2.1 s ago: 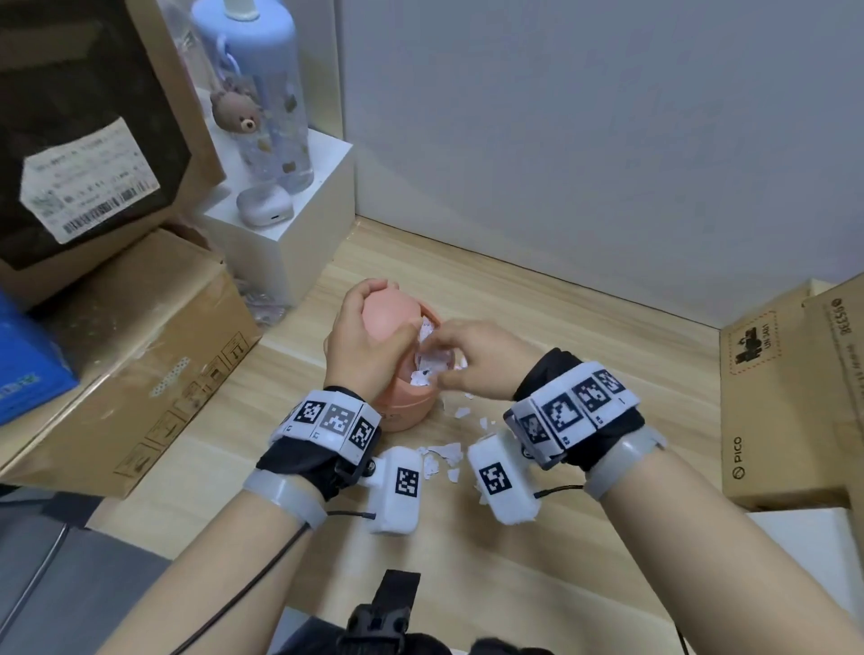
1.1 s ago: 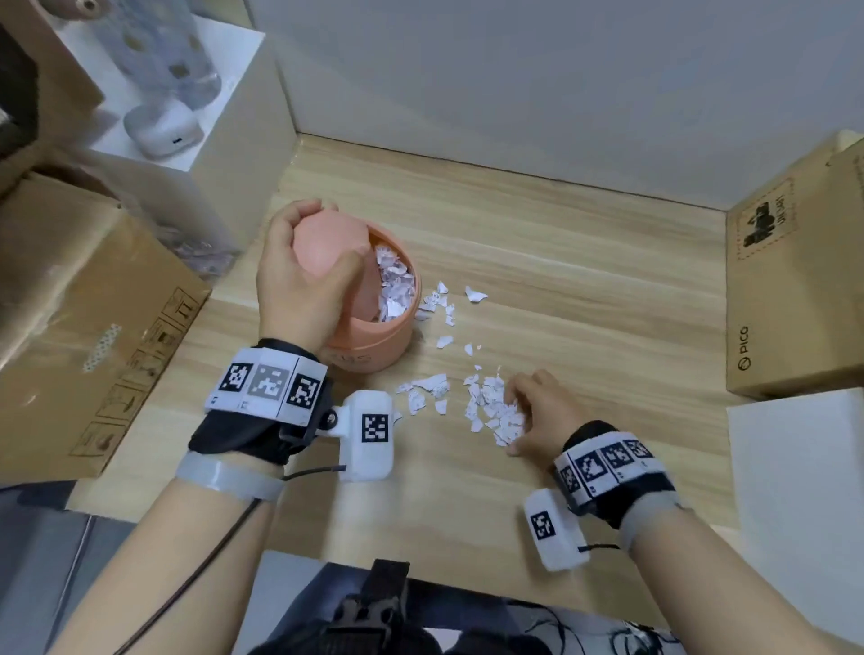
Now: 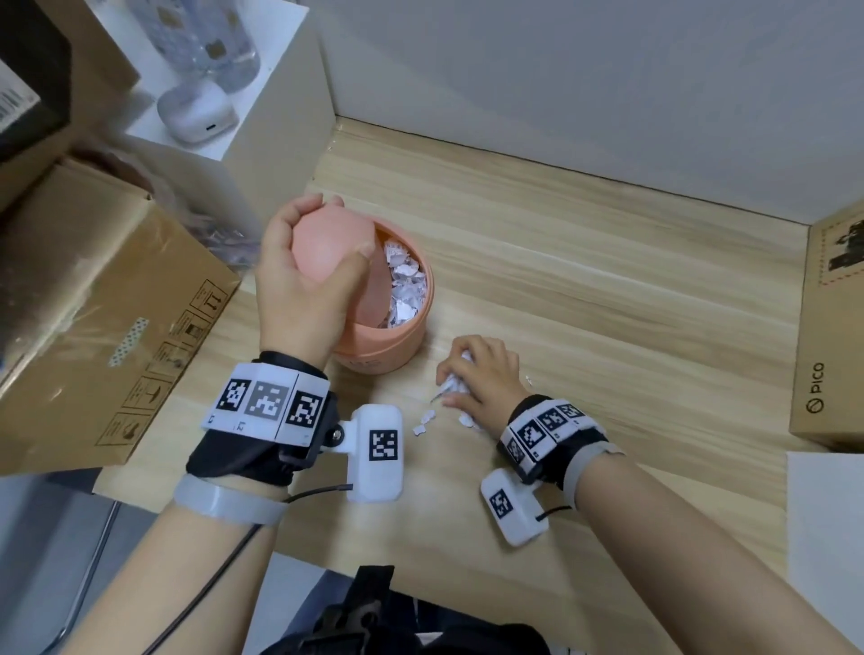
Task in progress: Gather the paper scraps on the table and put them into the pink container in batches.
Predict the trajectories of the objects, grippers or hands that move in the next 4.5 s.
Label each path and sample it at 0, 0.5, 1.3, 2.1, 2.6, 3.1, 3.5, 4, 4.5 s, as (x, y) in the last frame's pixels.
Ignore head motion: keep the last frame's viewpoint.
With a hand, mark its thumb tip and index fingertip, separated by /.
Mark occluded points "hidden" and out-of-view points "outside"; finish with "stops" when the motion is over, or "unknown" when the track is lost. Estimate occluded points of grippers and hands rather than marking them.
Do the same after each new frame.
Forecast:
pink swing lid: (336, 251) (376, 246) (382, 251) (383, 249) (383, 248) (386, 250) (364, 250) stops
large bunch of white paper scraps: (458, 380) (504, 305) (428, 292) (437, 312) hidden hidden hidden hidden hidden
small bunch of white paper scraps: hidden (476, 429) (476, 429) (476, 429) (476, 429) (476, 429) (476, 429) (479, 409) (475, 415)
left hand: (360, 250)/(321, 203) (408, 250)/(369, 196) (415, 250)/(376, 200) (422, 250)/(385, 192) (421, 250)/(385, 196) (420, 251)/(383, 199) (392, 246)/(356, 200) (382, 249)/(342, 205) (384, 246)/(344, 203)
right hand: (440, 398)/(439, 377) (494, 292)/(484, 295) (445, 260)/(443, 268) (431, 330)/(421, 298) (430, 361)/(433, 300) (422, 374)/(462, 350) (483, 343)/(481, 297) (465, 437)/(479, 392) (481, 417)/(479, 425)

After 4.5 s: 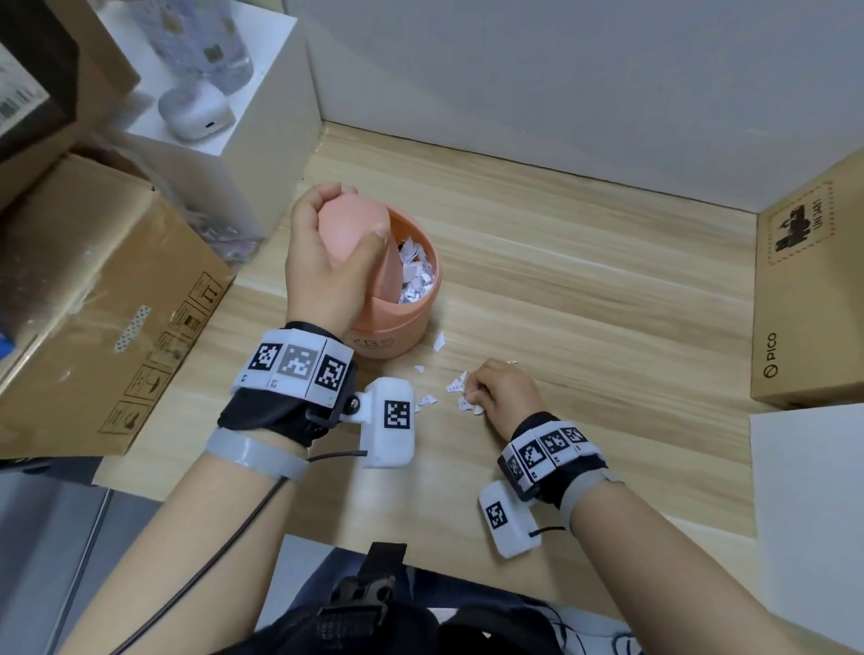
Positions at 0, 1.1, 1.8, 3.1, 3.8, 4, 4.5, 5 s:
small bunch of white paper scraps: (466, 393) (468, 394) (462, 391) (439, 403) (410, 248) hidden hidden hidden
right hand: (472, 396)/(470, 403) (494, 327)/(501, 301) (474, 397)/(474, 397) (438, 408)/(440, 406) (410, 248)/(408, 245) (410, 237)/(402, 236) (494, 396)/(494, 380) (491, 414)/(500, 412)

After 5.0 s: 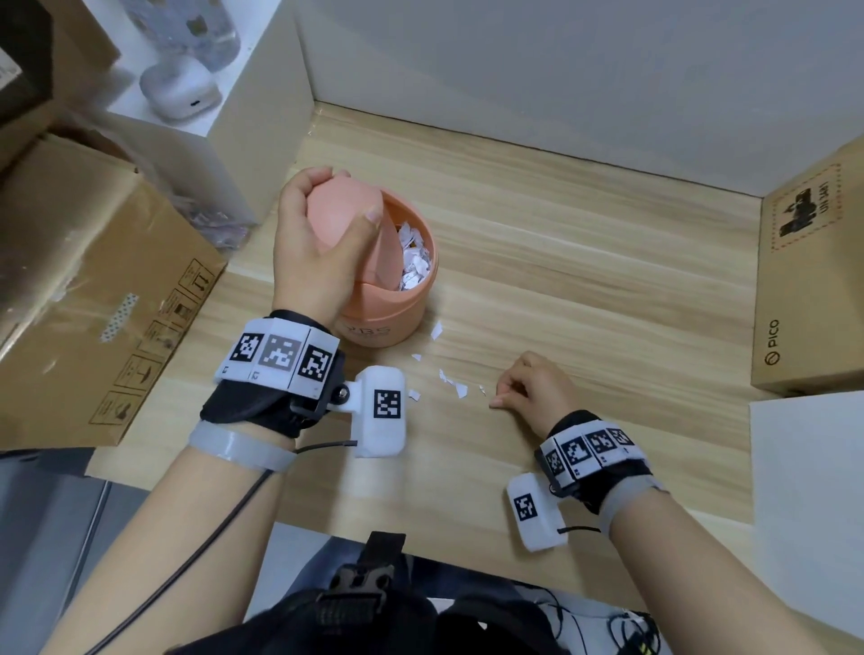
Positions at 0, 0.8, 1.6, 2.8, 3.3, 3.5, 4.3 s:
pinch of tiny white paper scraps: (455, 385) (454, 384) (434, 362) (435, 345) (402, 224) hidden hidden
right hand: (490, 403)/(499, 401) (455, 394)/(462, 381) (428, 371)/(441, 312) (438, 348)/(433, 349) (401, 219)/(395, 217) (414, 224)/(402, 216) (442, 379)/(447, 370)

